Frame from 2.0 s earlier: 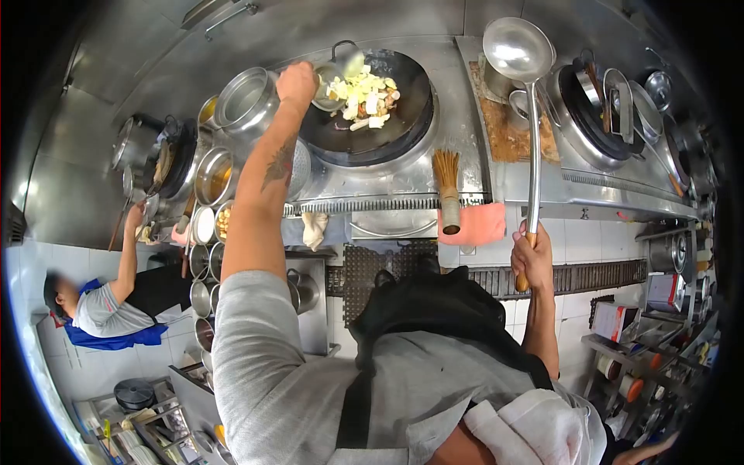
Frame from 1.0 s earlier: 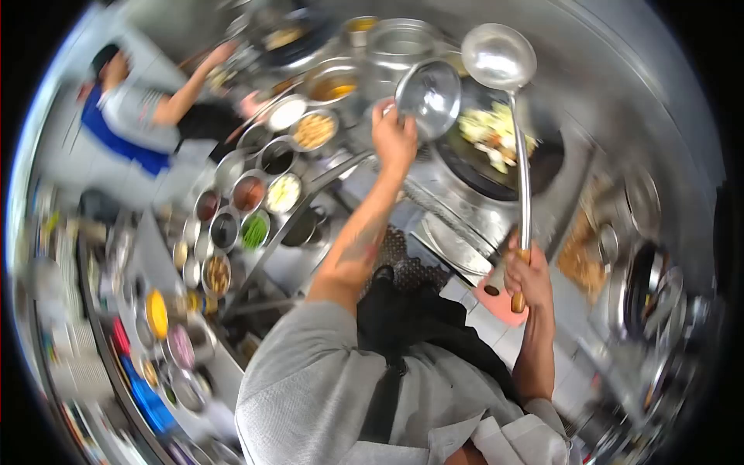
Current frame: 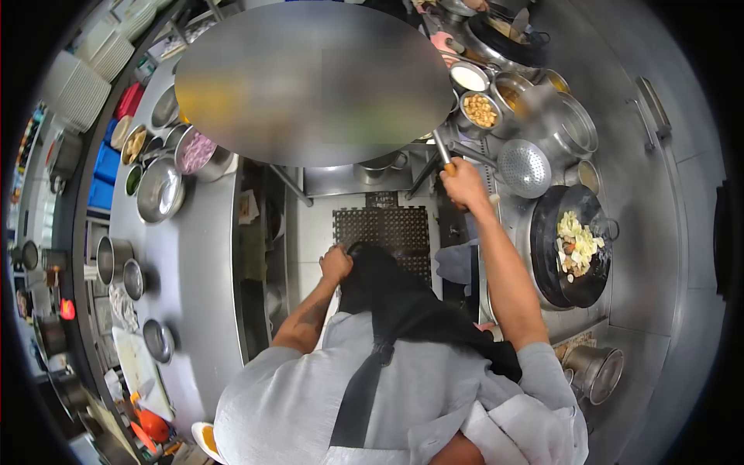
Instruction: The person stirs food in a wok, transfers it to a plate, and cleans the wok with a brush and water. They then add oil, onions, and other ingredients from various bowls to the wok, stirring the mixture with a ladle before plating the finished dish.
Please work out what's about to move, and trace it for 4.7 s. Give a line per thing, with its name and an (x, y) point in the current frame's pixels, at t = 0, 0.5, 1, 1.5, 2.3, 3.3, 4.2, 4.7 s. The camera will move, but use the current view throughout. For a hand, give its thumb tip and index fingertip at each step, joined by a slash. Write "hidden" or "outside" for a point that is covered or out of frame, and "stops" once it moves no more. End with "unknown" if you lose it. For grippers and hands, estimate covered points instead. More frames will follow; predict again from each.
long steel ladle with wooden handle: (441, 145) (439, 117) (604, 293) (603, 305) (584, 315) (396, 186) (408, 199) (519, 276)
left hand: (351, 252)/(344, 244) (390, 236)/(389, 232) (503, 280)/(504, 277) (569, 278)/(568, 276) (552, 280)/(553, 278) (311, 288)/(310, 284) (314, 278)/(314, 273) (347, 267)/(347, 261)
right hand: (444, 167)/(450, 162) (457, 152)/(446, 149) (564, 316)/(567, 313) (578, 363)/(583, 357) (535, 360)/(544, 359) (397, 203)/(402, 209) (414, 225)/(408, 225) (530, 344)/(513, 333)

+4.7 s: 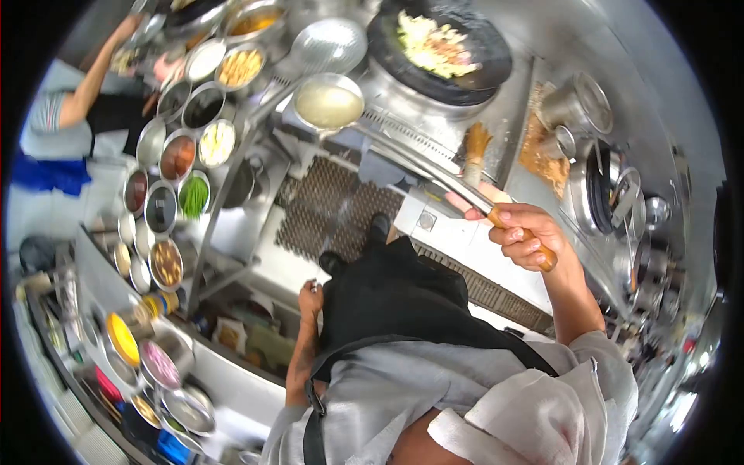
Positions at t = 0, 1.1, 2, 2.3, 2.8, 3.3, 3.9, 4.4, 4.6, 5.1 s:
long steel ladle with wooden handle: (413, 157) (502, 78) (303, 226) (257, 189) (262, 194) (310, 197) (519, 101) (492, 62) (496, 54) (491, 64)
left hand: (319, 281)/(314, 277) (299, 282)/(295, 280) (294, 319)/(291, 315) (290, 345)/(287, 341) (299, 338)/(294, 334) (302, 308)/(296, 303) (408, 158)/(408, 150) (461, 78)/(456, 77) (452, 74)/(448, 74) (461, 78)/(456, 77)
right hand: (501, 203)/(473, 209) (518, 118)/(515, 95) (325, 241)/(336, 249) (276, 206)/(275, 203) (273, 203)/(278, 205) (342, 208)/(339, 213) (551, 168)/(534, 159) (496, 100)/(505, 91) (493, 80)/(501, 77) (510, 117)/(516, 108)

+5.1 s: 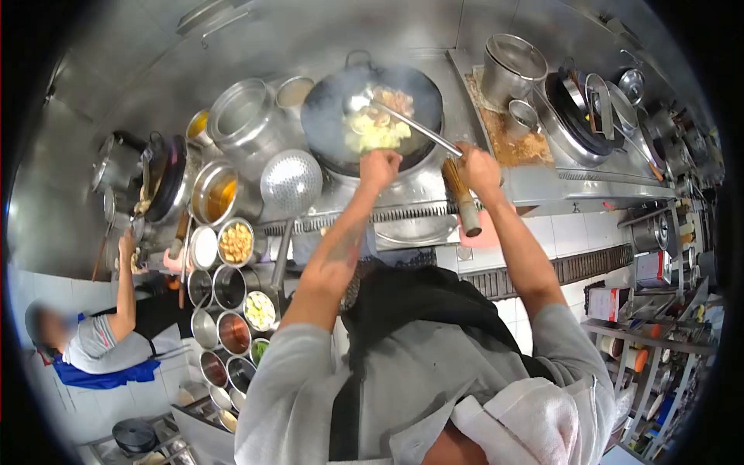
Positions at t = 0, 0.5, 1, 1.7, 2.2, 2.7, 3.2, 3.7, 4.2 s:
long steel ladle with wooden handle: (413, 124) (438, 147) (262, 292) (241, 331) (270, 267) (429, 140) (271, 224) (194, 286) (338, 160)
left hand: (400, 155)/(397, 155) (403, 201)/(397, 195) (340, 346)/(338, 342) (301, 380)/(299, 376) (313, 350)/(311, 345) (286, 309)/(287, 310) (186, 296)/(188, 298) (165, 311)/(165, 306) (185, 292)/(177, 296)
right hand: (459, 159)/(458, 145) (456, 213)/(451, 207) (306, 303)/(300, 295) (269, 344)/(266, 332) (320, 281)/(300, 281) (445, 175)/(442, 175) (287, 248)/(285, 232) (212, 287)/(216, 284) (361, 214)/(366, 181)

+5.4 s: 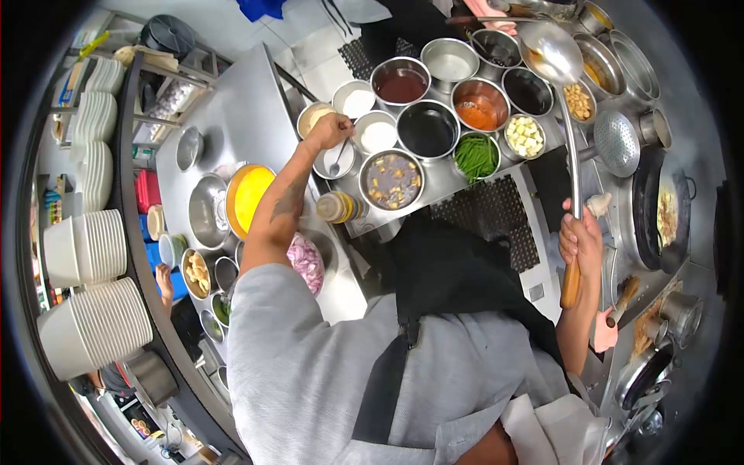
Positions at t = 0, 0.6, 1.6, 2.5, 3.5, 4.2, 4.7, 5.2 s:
long steel ladle with wooden handle: (571, 151) (454, 122) (473, 135) (412, 127) (682, 207) (677, 281) (675, 296) (677, 296)
yellow-labelled seasoning bottle: (338, 207) (338, 207) (338, 207) (338, 207) (338, 209) (668, 204) (685, 233) (688, 220)
small metal seasoning spoon: (338, 157) (349, 131) (347, 100) (312, 115) hidden hidden hidden hidden
left hand: (353, 130)/(348, 129) (353, 114)/(351, 114) (330, 88)/(335, 93) (292, 105)/(299, 108) (360, 201)/(326, 201) (658, 219)/(666, 193) (678, 237)/(687, 222) (683, 223)/(691, 211)
right hand: (568, 213)/(567, 203) (489, 187)/(480, 177) (499, 196)/(490, 183) (442, 164)/(436, 160) (673, 243)/(672, 234) (657, 301)/(660, 299) (657, 313)/(656, 304) (660, 311)/(659, 304)

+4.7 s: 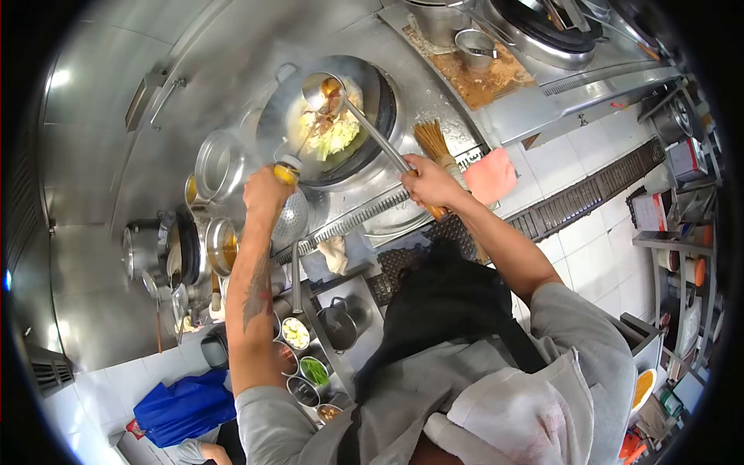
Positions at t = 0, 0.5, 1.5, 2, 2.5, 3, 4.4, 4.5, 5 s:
long steel ladle with wooden handle: (372, 134) (370, 130) (298, 352) (310, 413) (305, 418) (308, 407) (227, 122) (239, 125) (309, 85)
yellow-labelled seasoning bottle: (285, 173) (265, 189) (307, 453) (327, 462) (331, 449) (331, 449) (331, 449) (331, 449) hidden
left hand: (294, 187)/(275, 170) (270, 201)/(254, 185) (304, 445)/(294, 441) (319, 455)/(320, 464) (351, 430)/(347, 443) (359, 376)/(345, 376) (380, 336)/(367, 337) (375, 331)/(363, 331) (329, 244)/(312, 247)
right hand: (401, 174)/(400, 164) (397, 170)/(396, 160) (333, 357)/(325, 359) (337, 417)/(330, 406) (332, 424)/(329, 414) (325, 411)/(320, 403) (220, 129)/(222, 125) (231, 129)/(229, 127) (346, 122)/(352, 105)

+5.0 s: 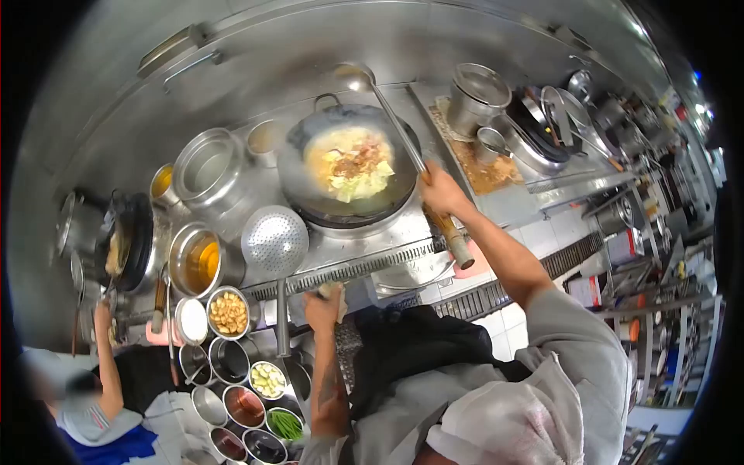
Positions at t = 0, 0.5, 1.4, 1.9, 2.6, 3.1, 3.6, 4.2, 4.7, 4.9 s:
long steel ladle with wooden handle: (398, 130) (393, 188) (425, 175) (382, 158) (467, 220) (428, 199) (442, 204) (409, 161) (426, 173) (431, 187)
black wok: (349, 163) (349, 163) (349, 163) (349, 163) (367, 179) (360, 178) (359, 167) (359, 167) (381, 162) (379, 161)
crumpled beige cloth: (332, 298) (369, 245) (361, 254) (370, 246) (391, 250) (382, 247) (346, 294) (339, 299) hidden hidden
left hand: (339, 290)/(314, 290) (366, 226)/(372, 225) (357, 232)/(368, 235) (362, 230)/(380, 227) (381, 227)/(385, 226) (376, 227)/(381, 227) (340, 275)/(344, 274) (379, 240)/(346, 225) (397, 205)/(392, 207) (395, 204)/(392, 203)
right hand: (422, 176)/(425, 164) (416, 200)/(408, 203) (447, 229)/(442, 204) (408, 176)/(395, 159) (529, 248)/(506, 225) (475, 239)/(464, 211) (503, 239)/(484, 214) (422, 186)/(417, 172) (457, 220)/(454, 212) (449, 251)/(449, 243)

